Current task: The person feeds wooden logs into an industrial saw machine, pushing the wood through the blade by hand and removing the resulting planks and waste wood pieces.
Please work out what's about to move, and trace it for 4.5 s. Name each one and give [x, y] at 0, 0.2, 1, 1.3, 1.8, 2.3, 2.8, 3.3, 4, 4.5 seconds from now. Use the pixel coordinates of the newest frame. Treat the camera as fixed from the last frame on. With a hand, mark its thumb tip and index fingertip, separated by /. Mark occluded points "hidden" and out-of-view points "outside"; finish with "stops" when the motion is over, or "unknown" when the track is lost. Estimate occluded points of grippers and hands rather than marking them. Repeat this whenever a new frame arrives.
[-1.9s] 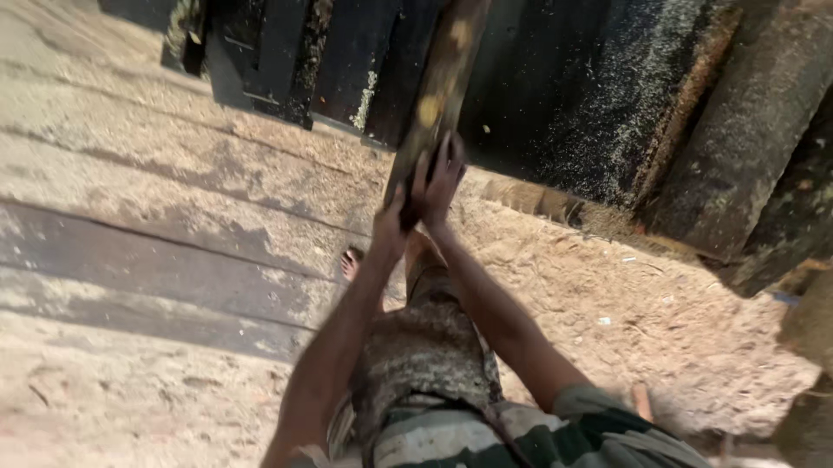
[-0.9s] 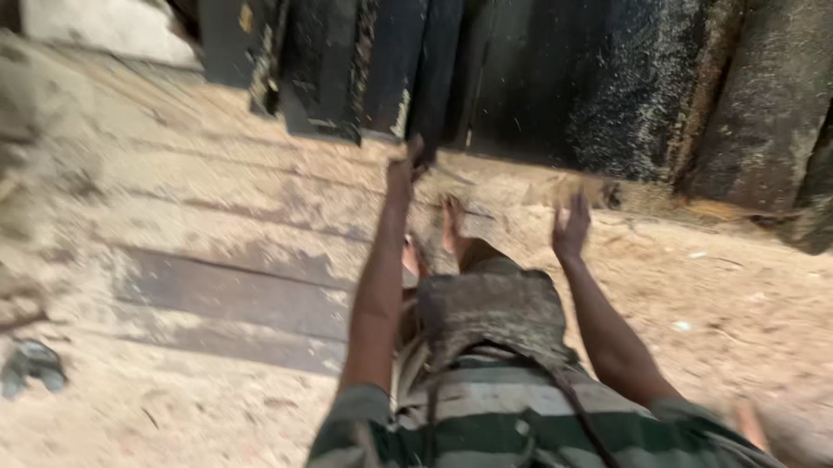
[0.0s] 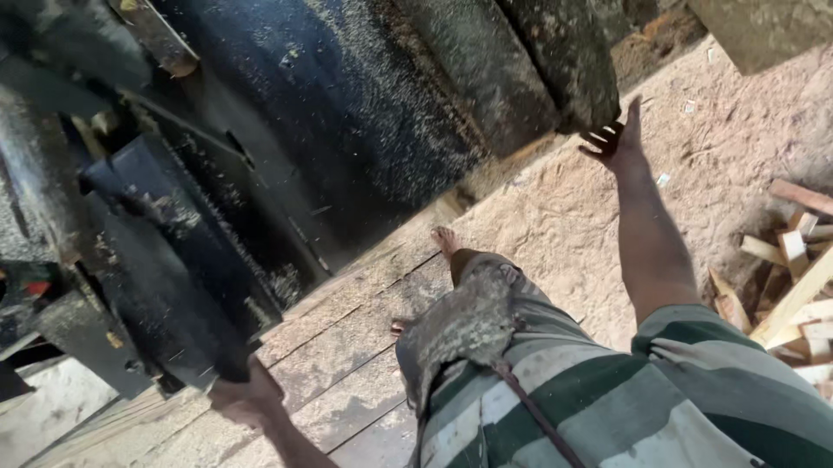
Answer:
slim dark mossy log: [566, 58] [565, 42] outside [503, 43] [427, 107] [425, 154] [405, 183] [388, 164] [360, 123] [324, 94]
thick black spacer bar: [182, 299] [286, 283] stops
left hand: [250, 356]/[207, 385] [248, 371]/[209, 402] [543, 82]/[464, 63] [477, 141]/[479, 138] [455, 201]/[441, 192] [470, 208]/[488, 208] [480, 258]/[445, 253] [461, 241]/[445, 238] [421, 185]/[404, 191] [355, 118]/[347, 133]
right hand: [627, 99]/[592, 115] [629, 88]/[585, 89] [520, 135]/[532, 101] [499, 156]/[534, 92] [464, 202]/[475, 146] [479, 224]/[487, 146] [469, 236]/[457, 219] [456, 228]/[456, 193] [411, 174]/[411, 141] [344, 104]/[349, 83]

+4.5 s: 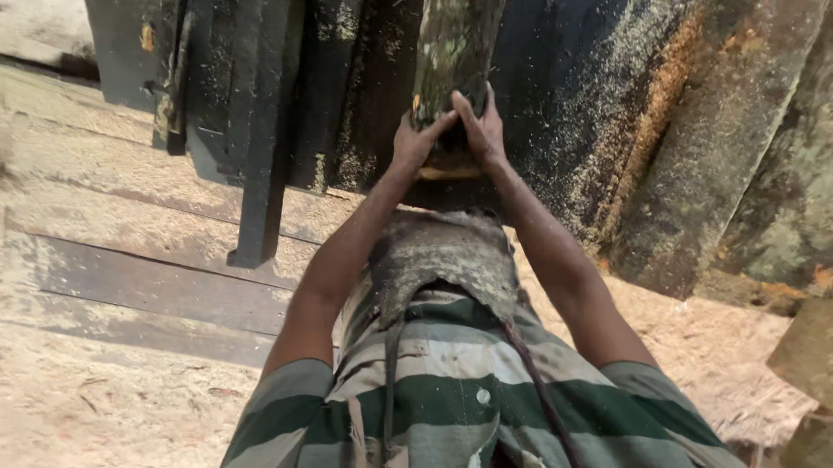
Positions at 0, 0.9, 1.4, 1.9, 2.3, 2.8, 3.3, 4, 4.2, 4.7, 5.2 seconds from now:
slim dark mossy log: [456, 72] [478, 43] outside [520, 111] [522, 214] [480, 271] [470, 249] [454, 175] [460, 141] [464, 142] hidden
thick black spacer bar: [269, 137] [269, 137] [269, 137] [269, 137] [269, 137] [269, 137] [269, 137] [269, 137] [269, 137] [269, 137] [303, 220]
left hand: [453, 119]/[431, 111] [405, 162]/[397, 161] [361, 246]/[360, 241] [364, 264]/[360, 252] [489, 290]/[471, 260] [426, 326]/[411, 309] [419, 302]/[409, 289] [398, 176]/[408, 164] [401, 121]/[408, 108] [334, 246]/[322, 238] [302, 284]/[282, 268]
right hand: [459, 100]/[482, 81] [512, 13]/[536, 3] [469, 124]/[505, 89] [505, 170]/[510, 166] [501, 260]/[530, 241] [456, 338]/[485, 310] [452, 309]/[485, 287] [477, 152]/[507, 134] [486, 97]/[516, 84] [494, 130]/[515, 115] unknown

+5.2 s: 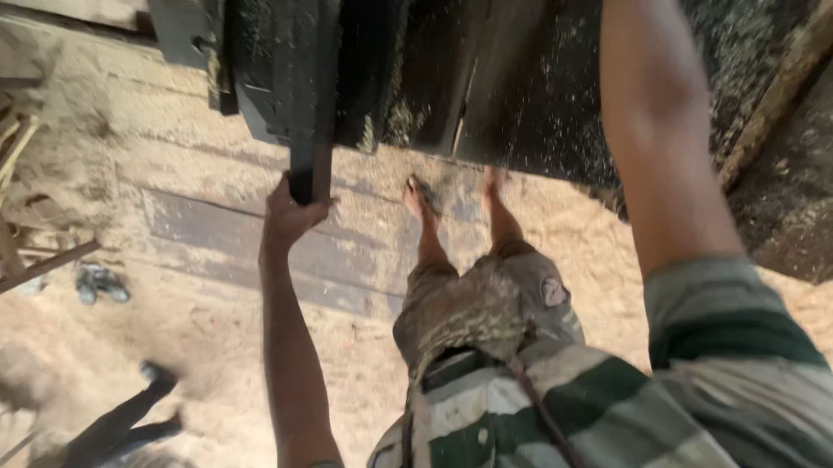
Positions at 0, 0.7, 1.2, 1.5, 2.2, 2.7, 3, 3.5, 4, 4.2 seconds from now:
slim dark mossy log: hidden hidden [586, 101] [554, 145] [479, 71] [490, 74] [503, 21] outside outside outside
thick grey-green log: [791, 195] [791, 195] [791, 195] [791, 195] [791, 195] [791, 195] [791, 195] [791, 195] [791, 195] [832, 82]
thick black spacer bar: [312, 104] [395, 107] [445, 14] stops
left hand: [330, 192]/[310, 176] [418, 180]/[354, 169] [495, 212]/[484, 168] [467, 253]/[478, 210] [422, 143]/[442, 96] [432, 150]/[457, 112] [448, 61]/[476, 13] [447, 78]/[438, 45] [538, 176]/[536, 158] [722, 159]/[676, 99]

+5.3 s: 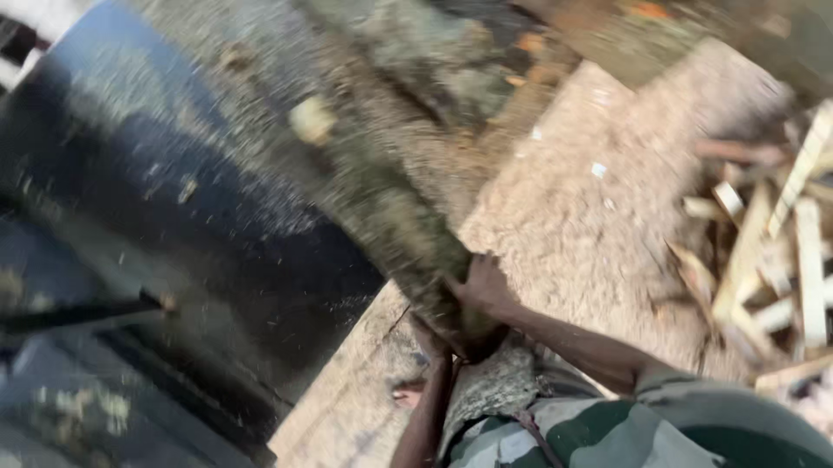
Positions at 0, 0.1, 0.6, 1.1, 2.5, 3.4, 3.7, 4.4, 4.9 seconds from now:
thick grey-green log: [377, 214] [359, 242] [323, 277] [273, 309] [282, 310] [244, 235] [247, 220] [224, 213] [220, 198]
left hand: [424, 313]/[428, 307] [415, 326]/[420, 319] [397, 313]/[395, 305] [372, 326]/[375, 326] [369, 342]/[366, 347] [290, 254]/[294, 282] [264, 232]/[273, 261] [324, 234]/[261, 263] [286, 201]/[224, 252]
right hand: [446, 279]/[482, 268] [439, 301]/[472, 276] [416, 279]/[416, 252] [385, 291]/[390, 264] [380, 302]/[379, 281] [302, 224]/[307, 203] [279, 199]/[292, 177] [284, 200]/[296, 178] [259, 163]/[274, 146]

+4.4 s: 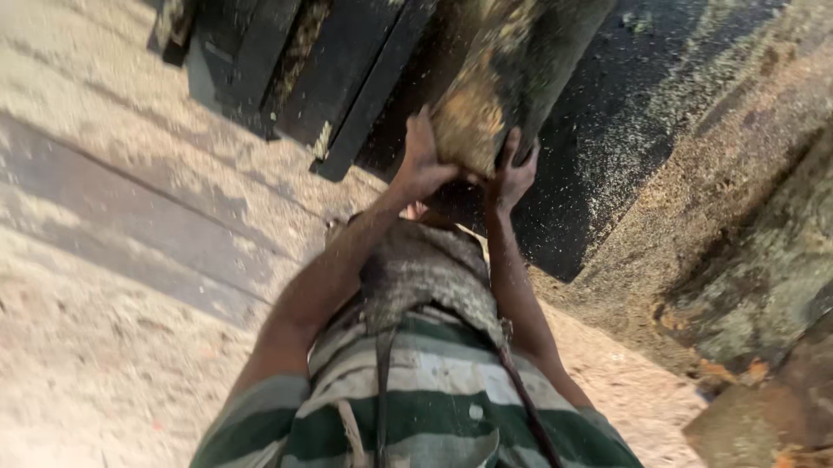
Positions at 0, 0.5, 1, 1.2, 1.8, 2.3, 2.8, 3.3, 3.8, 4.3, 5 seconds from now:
thick grey-green log: [510, 78] [523, 65] [561, 32] [582, 18] outside outside [526, 230] [441, 293] [438, 284] [449, 260] [511, 131]
left hand: [469, 172]/[425, 102] [508, 131]/[439, 61] [454, 200]/[435, 180] [442, 193]/[426, 177] [366, 250]/[358, 241] [408, 254]/[389, 210] [469, 313]/[461, 281] [349, 346]/[353, 330] [351, 341]/[355, 321] [385, 375]/[363, 288] [477, 206]/[440, 131]
right hand: [515, 133]/[526, 129] [552, 96]/[556, 95] [601, 25]/[609, 35] [622, 1]/[628, 21] [553, 159]/[606, 153] [560, 210]/[573, 207] [506, 281]/[511, 275] [449, 356]/[427, 331] [446, 347]/[433, 322] [420, 329]/[461, 303] [506, 162]/[534, 152]

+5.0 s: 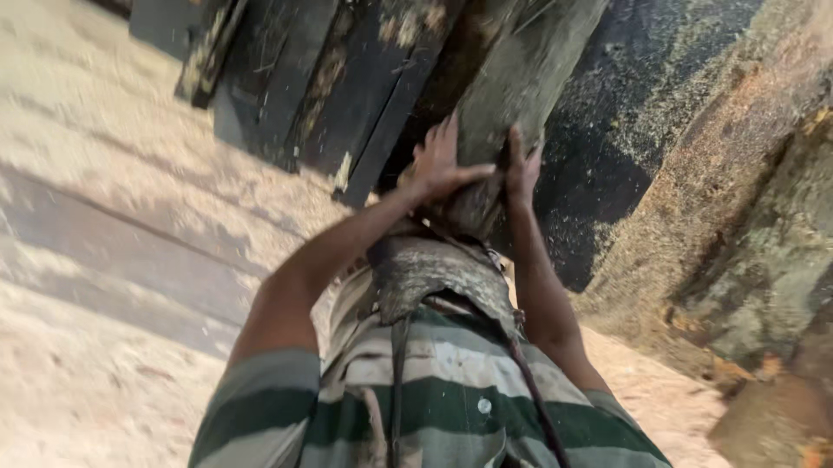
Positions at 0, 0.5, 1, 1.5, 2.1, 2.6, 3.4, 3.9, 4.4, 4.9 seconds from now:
thick grey-green log: [514, 104] [514, 87] [516, 77] [514, 59] [610, 25] [593, 74] [553, 193] [553, 193] [583, 131] [519, 265]
thick black spacer bar: [397, 104] [397, 104] [397, 104] [397, 104] [379, 112] [414, 161] [377, 135] stops
thin black spacer strip: hidden hidden hidden hidden hidden hidden [397, 220] [409, 149] stops
left hand: [490, 174]/[449, 112] [487, 123]/[455, 110] [474, 106]/[457, 91] [464, 97]/[449, 73] [344, 181]/[342, 196] [356, 180]/[318, 157] [377, 291]/[381, 285] [385, 243]/[368, 226] [479, 151]/[488, 148] [411, 298]/[408, 295]
right hand: [513, 132]/[538, 126] [522, 139]/[549, 125] [526, 122]/[551, 112] [559, 62]/[578, 53] [522, 21]/[543, 18] [398, 172]/[414, 164] [372, 259]/[375, 247] [448, 148]/[456, 139] [513, 154]/[511, 149] [497, 289]/[470, 281]

